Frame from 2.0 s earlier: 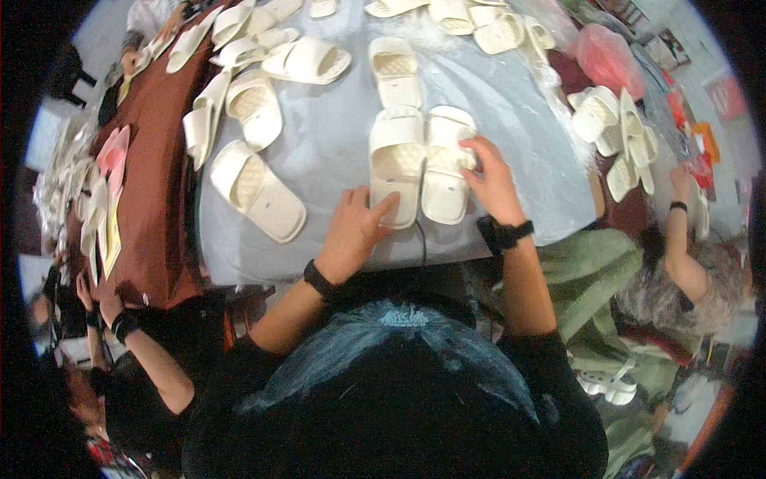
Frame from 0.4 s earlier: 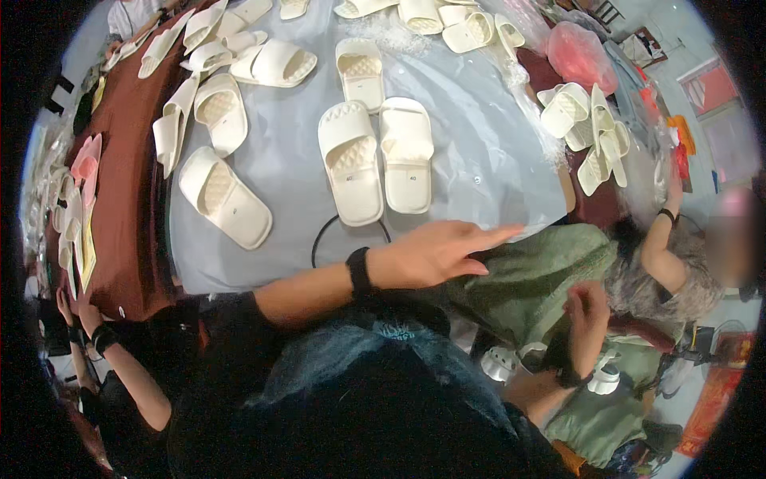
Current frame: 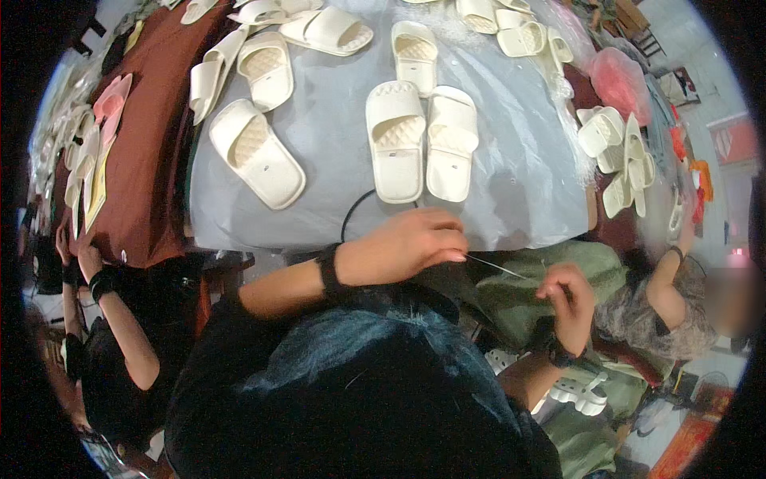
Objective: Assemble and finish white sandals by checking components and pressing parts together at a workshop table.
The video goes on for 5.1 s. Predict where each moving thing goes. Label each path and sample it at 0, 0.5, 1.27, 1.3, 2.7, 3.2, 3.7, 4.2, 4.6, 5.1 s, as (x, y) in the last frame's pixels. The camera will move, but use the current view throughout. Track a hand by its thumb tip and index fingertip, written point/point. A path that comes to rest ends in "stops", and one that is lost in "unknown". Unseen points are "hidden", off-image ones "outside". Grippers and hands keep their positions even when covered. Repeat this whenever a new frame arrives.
thin plastic tie: (497, 266) hidden hidden hidden hidden hidden (436, 79) (452, 83) (448, 89) (446, 92)
left hand: (457, 264)/(459, 253) (383, 227)/(384, 218) (399, 165)/(396, 164) (398, 164)/(395, 163) (404, 157)/(402, 152) (403, 157)/(401, 151) (415, 118)/(423, 92) (444, 72)/(444, 76) (446, 85)/(447, 89) (442, 95)/(442, 96)
right hand: (546, 284)/(549, 283) (467, 181)/(467, 179) (488, 175)/(485, 165) (487, 179)/(484, 169) (413, 80)/(420, 79) (420, 82)/(427, 79) (438, 67)/(446, 67) (469, 75)/(471, 75) (463, 77)/(458, 77) (456, 89)/(456, 87)

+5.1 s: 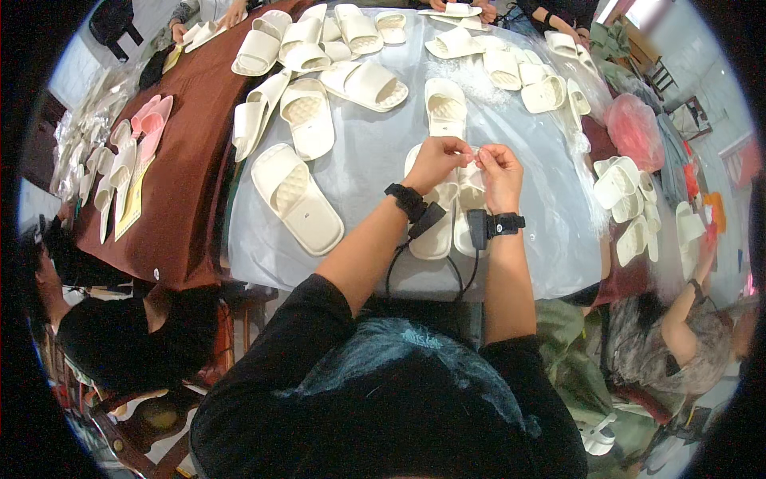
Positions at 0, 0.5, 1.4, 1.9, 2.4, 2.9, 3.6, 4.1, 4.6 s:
white slide sandal: (431, 204) (431, 204) (431, 204) (431, 204) (431, 204) (431, 204) (509, 185) (649, 199) (604, 185)
white slide sandal: (472, 204) (472, 204) (472, 204) (472, 204) (472, 204) (472, 204) (551, 183) (675, 208) (621, 181)
left hand: (470, 157)/(470, 157) (470, 159)/(468, 158) (470, 157)/(468, 157) (464, 158)/(463, 158) (452, 136)/(454, 142) (370, 69)/(375, 65) (297, 173)/(300, 174) (393, 203)/(391, 202) (452, 270)/(448, 263)
right hand: (483, 151)/(483, 149) (476, 157)/(478, 157) (477, 153)/(478, 156) (473, 156)/(473, 158) (494, 151)/(495, 151) (489, 200)/(487, 190) (516, 190)/(525, 190) (666, 213)/(675, 207) (453, 223)/(437, 207)

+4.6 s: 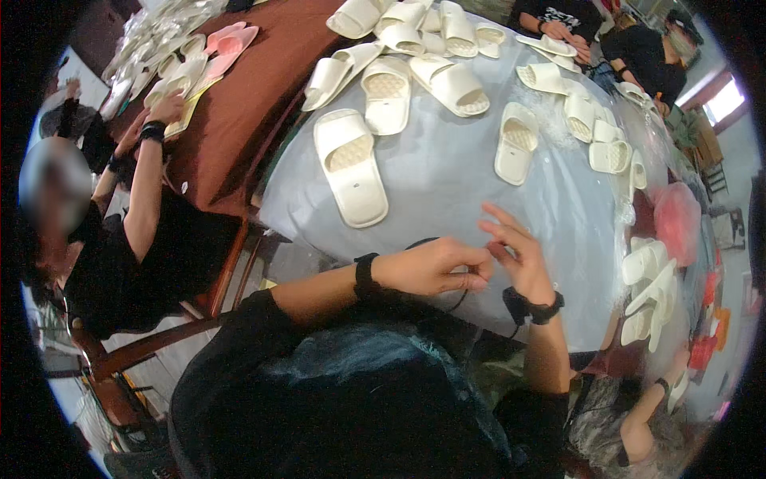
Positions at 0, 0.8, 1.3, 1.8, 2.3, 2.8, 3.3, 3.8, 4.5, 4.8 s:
white slide sandal: (351, 168) (351, 168) (355, 171) (458, 214) (469, 220) stops
white slide sandal: (387, 95) (387, 95) (406, 129) (510, 241) (519, 245) stops
left hand: (479, 289)/(476, 281) (360, 187)/(367, 160) (340, 162)/(342, 125) (451, 191)/(478, 176) (474, 307)/(511, 284) (435, 284)/(446, 269) (436, 273)/(451, 257) (460, 223)/(484, 206) (489, 147)/(492, 145) (517, 173)/(525, 179)
right hand: (493, 245)/(484, 224) (426, 139)/(426, 145) (440, 159)/(437, 165) (512, 293)/(504, 298) (526, 319)/(527, 315) (493, 310)/(496, 302) (492, 299)/(494, 294) (506, 243)/(508, 241) stops

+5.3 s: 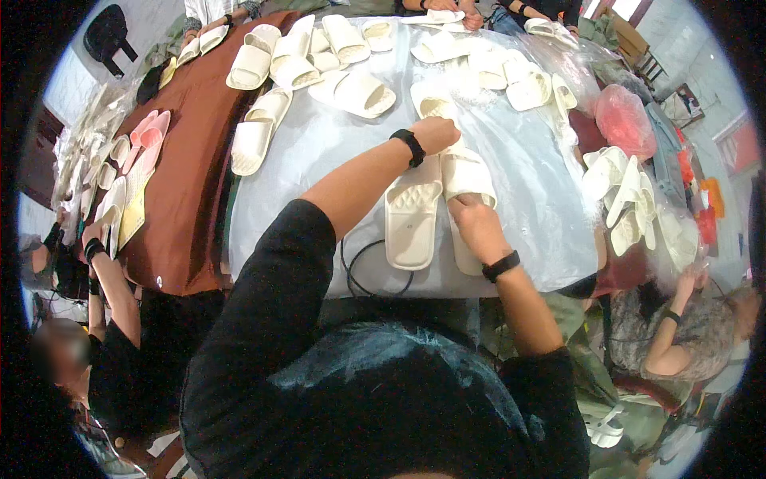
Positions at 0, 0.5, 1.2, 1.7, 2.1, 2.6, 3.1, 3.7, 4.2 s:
thin plastic tie: hidden hidden (459, 140) (446, 135) (456, 146) (451, 152) stops
left hand: (445, 140)/(441, 140) (453, 143)/(451, 144) (450, 138)/(447, 140) (438, 131)/(435, 124) (451, 142)/(450, 141) (448, 149)/(446, 148) stops
right hand: (460, 214)/(456, 207) (460, 214)/(456, 207) (463, 141)/(465, 133) (453, 137)/(453, 139) (463, 137)/(462, 138) (457, 143)/(455, 146) stops

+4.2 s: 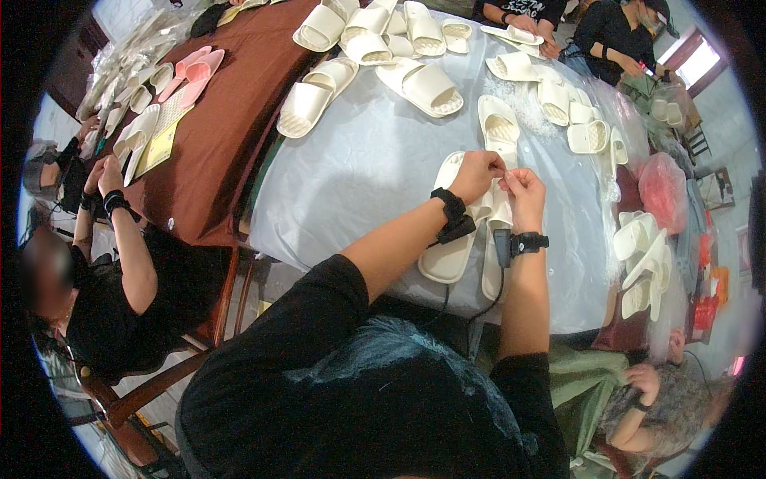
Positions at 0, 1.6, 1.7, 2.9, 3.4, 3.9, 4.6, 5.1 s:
white slide sandal: (451, 220) (625, 248) (636, 241) (645, 251) stops
white slide sandal: (497, 237) (647, 259) (654, 244) (663, 256) stops
white slide sandal: (305, 107) (336, 119) (348, 132) (391, 238) (464, 249) (460, 247) (475, 237) (484, 226)
white slide sandal: (334, 77) (358, 107) (372, 119) (506, 221) (498, 209) (500, 210) (429, 195) (429, 200)
left hand: (501, 173)/(500, 170) (318, 141)/(326, 138) (352, 151)/(363, 148) (404, 268)/(414, 256) (479, 236)/(493, 209) (476, 219)/(500, 215) (446, 210)/(447, 191) (402, 226)/(406, 181)
right hand: (508, 172)/(506, 175) (640, 249)/(633, 249) (664, 272)/(666, 266) (523, 229)/(545, 210) (548, 231)/(555, 214) (479, 296)/(511, 257) (497, 210)/(509, 185) (506, 220)/(511, 196)

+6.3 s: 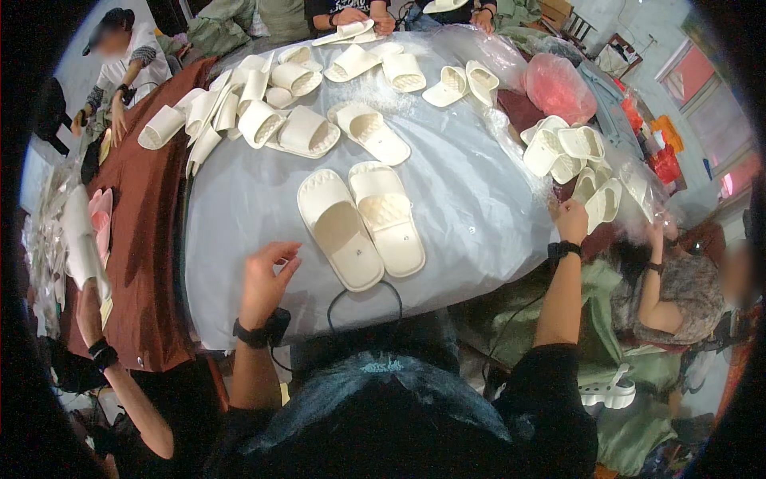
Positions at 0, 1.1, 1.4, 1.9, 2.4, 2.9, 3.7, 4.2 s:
left hand: (297, 261)/(298, 245) (326, 267)/(327, 252) (332, 264)/(333, 249) (384, 295)/(392, 270) (337, 252)/(350, 275) (341, 260)/(338, 282) (339, 226)/(350, 248) (323, 171)/(306, 180)
right hand: (563, 206)/(564, 208) (561, 214)/(565, 217) (594, 217)/(592, 219) (526, 271)/(527, 265) (391, 285)/(383, 276) (394, 305)/(391, 300) (383, 223)/(387, 222) (369, 219)/(374, 214)

